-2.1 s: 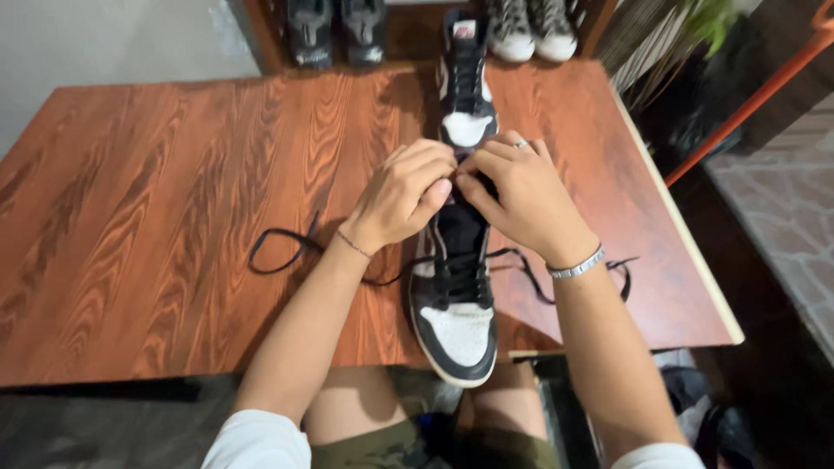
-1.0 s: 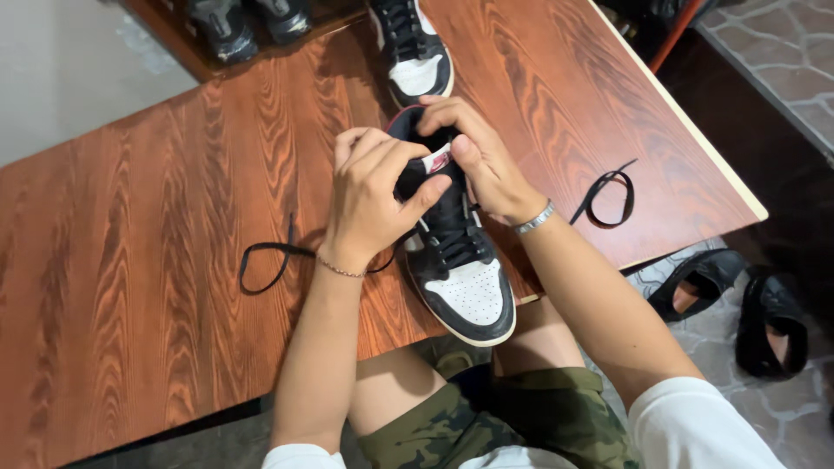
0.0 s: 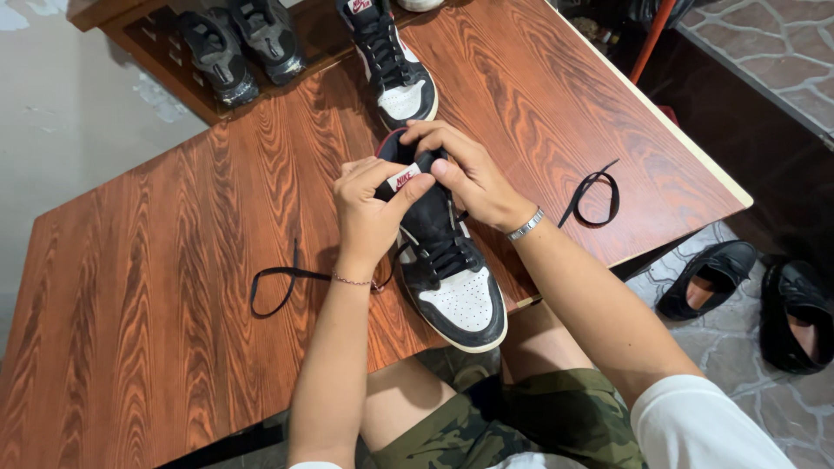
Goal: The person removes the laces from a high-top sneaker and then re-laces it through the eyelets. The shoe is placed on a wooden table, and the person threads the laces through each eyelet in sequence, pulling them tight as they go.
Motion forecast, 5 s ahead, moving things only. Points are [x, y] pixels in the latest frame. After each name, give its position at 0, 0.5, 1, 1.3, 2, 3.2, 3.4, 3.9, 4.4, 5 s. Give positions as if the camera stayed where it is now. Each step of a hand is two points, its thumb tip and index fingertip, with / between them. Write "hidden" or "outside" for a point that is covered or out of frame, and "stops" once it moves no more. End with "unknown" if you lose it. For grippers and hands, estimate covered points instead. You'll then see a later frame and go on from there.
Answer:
black and white high-top sneaker: [440, 245] [439, 243] [440, 242] [441, 242] [434, 240] [407, 252] [408, 251] [408, 251] [410, 250] [401, 260]
left hand: [431, 178]/[410, 175] [408, 184]/[406, 164] [408, 171]/[404, 165] [414, 182]/[404, 170] [404, 175]/[401, 162] [392, 176]/[395, 166] [391, 175]/[393, 165] [392, 175]/[394, 166] [392, 175]/[395, 165] [393, 179]/[391, 171]
right hand: [435, 167]/[419, 157] [437, 154]/[432, 157] [432, 153]/[427, 151] [432, 152]/[427, 151] [429, 148]/[430, 149] [419, 149]/[417, 148] [421, 148]/[417, 150] [419, 149]/[417, 151] [423, 147]/[419, 149] [448, 155]/[431, 125]

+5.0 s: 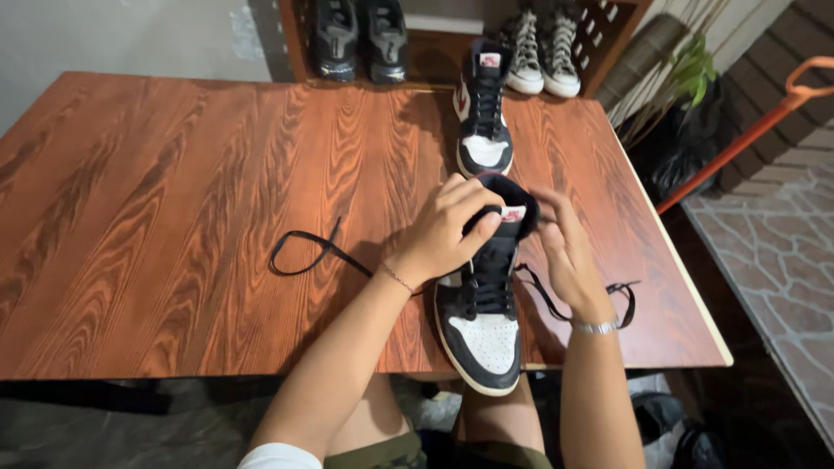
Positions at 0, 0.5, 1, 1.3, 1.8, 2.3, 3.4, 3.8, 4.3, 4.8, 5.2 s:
black shoelace: [490, 289] [496, 285] [495, 286] [492, 286] [503, 299] [494, 283] [488, 292] [484, 290] [484, 289] [470, 295] [467, 296]
left hand: [499, 216]/[496, 209] [499, 215]/[499, 208] [497, 213]/[495, 207] [497, 212]/[494, 206] [519, 232]/[517, 231] [460, 399]/[457, 379] [421, 415]/[416, 411] [460, 443]/[452, 437] [415, 397]/[407, 395] [448, 400]/[427, 398] [456, 408]/[430, 397]
right hand: [544, 221]/[534, 192] [536, 259]/[528, 270] [544, 322]/[551, 318] [514, 388]/[524, 378] [444, 468]/[438, 468] outside [614, 343]/[614, 340] [479, 446]/[478, 421] [556, 365]/[559, 360] [565, 338]/[571, 321] [465, 408]/[469, 385]

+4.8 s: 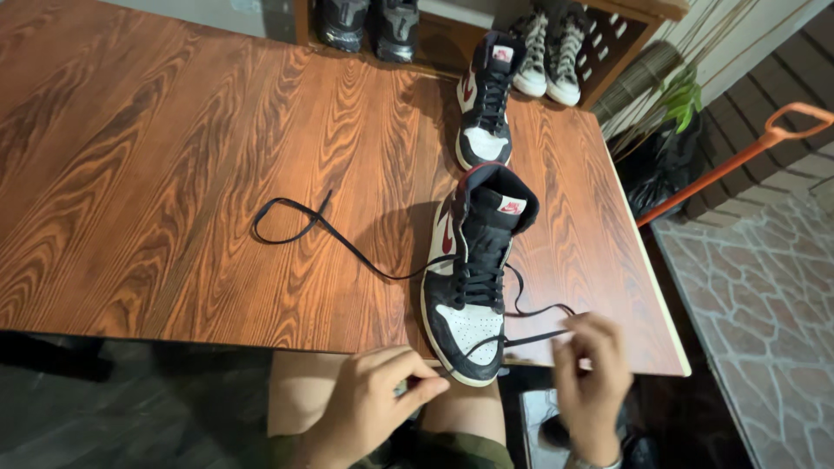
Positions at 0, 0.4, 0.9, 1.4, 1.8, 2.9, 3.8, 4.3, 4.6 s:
black shoelace: [477, 283] [474, 282] [529, 291] [496, 270] [464, 277] [458, 282] [463, 273] [455, 281] [454, 279]
left hand: [445, 381]/[424, 377] [451, 389]/[427, 376] [496, 256]/[478, 248] [479, 257]/[472, 242] [455, 245]/[435, 248] [438, 255]/[425, 267] [445, 245]/[441, 235] [416, 229]/[413, 225] [344, 180]/[343, 180]
right hand: [557, 335]/[566, 320] [461, 390]/[467, 368] [532, 259]/[512, 237] [490, 264]/[494, 244] [473, 260]/[481, 256] [464, 260]/[474, 254] [463, 252]/[470, 243] [464, 248]/[469, 246] [469, 245]/[474, 250]

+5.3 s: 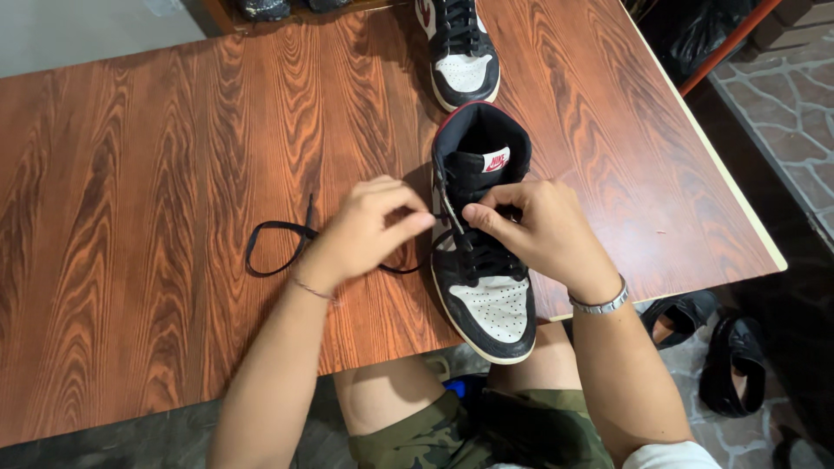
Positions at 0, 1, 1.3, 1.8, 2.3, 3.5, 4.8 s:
black and white high-top sneaker: [481, 234] [485, 233] [484, 233] [486, 232] [486, 232] [489, 240] [496, 247]
left hand: [429, 220]/[418, 215] [437, 221]/[424, 218] [378, 197]/[366, 196] [374, 191]/[363, 191] [450, 222]/[438, 213] [393, 186]/[390, 176] [512, 182]/[488, 168]
right hand: [468, 213]/[483, 216] [472, 216]/[486, 220] [475, 216]/[486, 221] [516, 225]/[524, 216] [512, 229]/[524, 218] [510, 286]/[527, 242] unknown

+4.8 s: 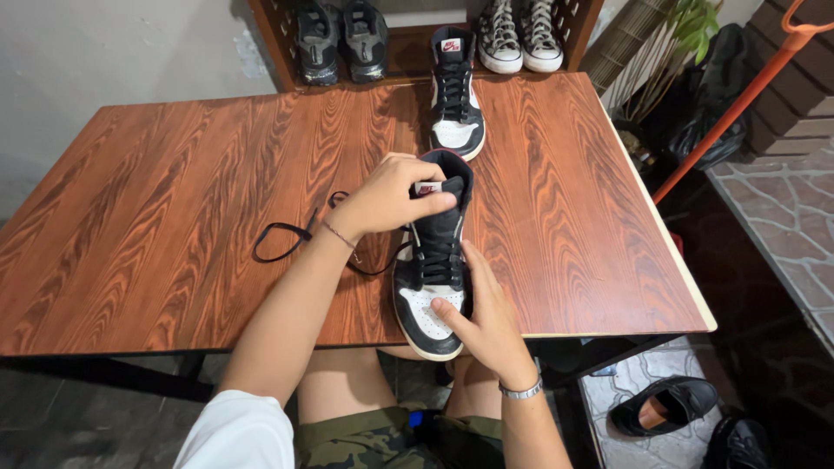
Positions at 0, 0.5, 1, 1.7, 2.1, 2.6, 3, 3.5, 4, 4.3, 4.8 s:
black shoelace: [438, 261] [438, 261] [426, 258] [407, 270] [431, 270] [448, 253] [435, 255] [438, 255] [410, 277] [412, 277] [416, 266]
left hand: [448, 202]/[435, 192] [445, 190]/[432, 175] [403, 239]/[396, 242] [348, 299]/[345, 299] [472, 385]/[472, 373] [439, 363]/[447, 353] [394, 249]/[395, 237] [543, 304]/[544, 287] [338, 312]/[331, 304] [329, 310]/[330, 288] [434, 361]/[441, 349]

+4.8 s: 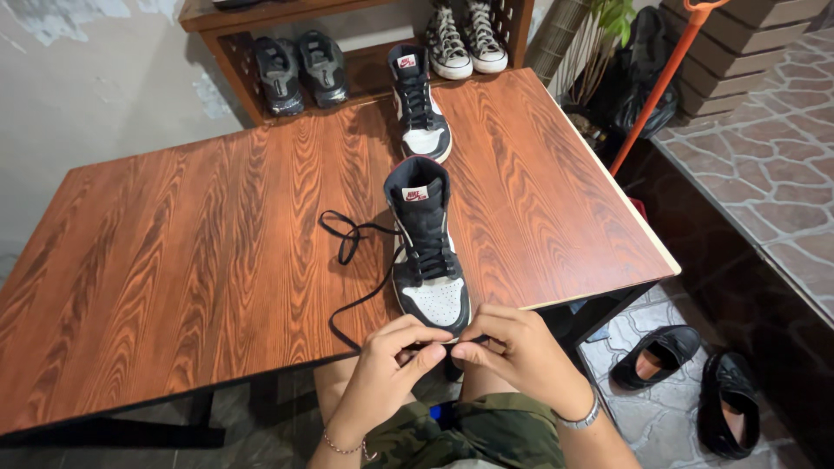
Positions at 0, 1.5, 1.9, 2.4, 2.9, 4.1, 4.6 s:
black shoelace: [410, 264] [411, 261] [413, 259] [450, 246] [452, 244] [451, 248] [446, 253]
left hand: [442, 348]/[446, 337] [444, 328]/[444, 322] [436, 303]/[433, 303] [449, 223]/[448, 217] [447, 222]/[444, 216] [454, 223]/[448, 221] [452, 224]/[444, 224]
right hand: [456, 353]/[467, 340] [451, 331]/[456, 324] [462, 298]/[464, 296] [472, 228]/[464, 212] [468, 232]/[466, 208] [465, 220]/[469, 220] [530, 204]/[527, 208]

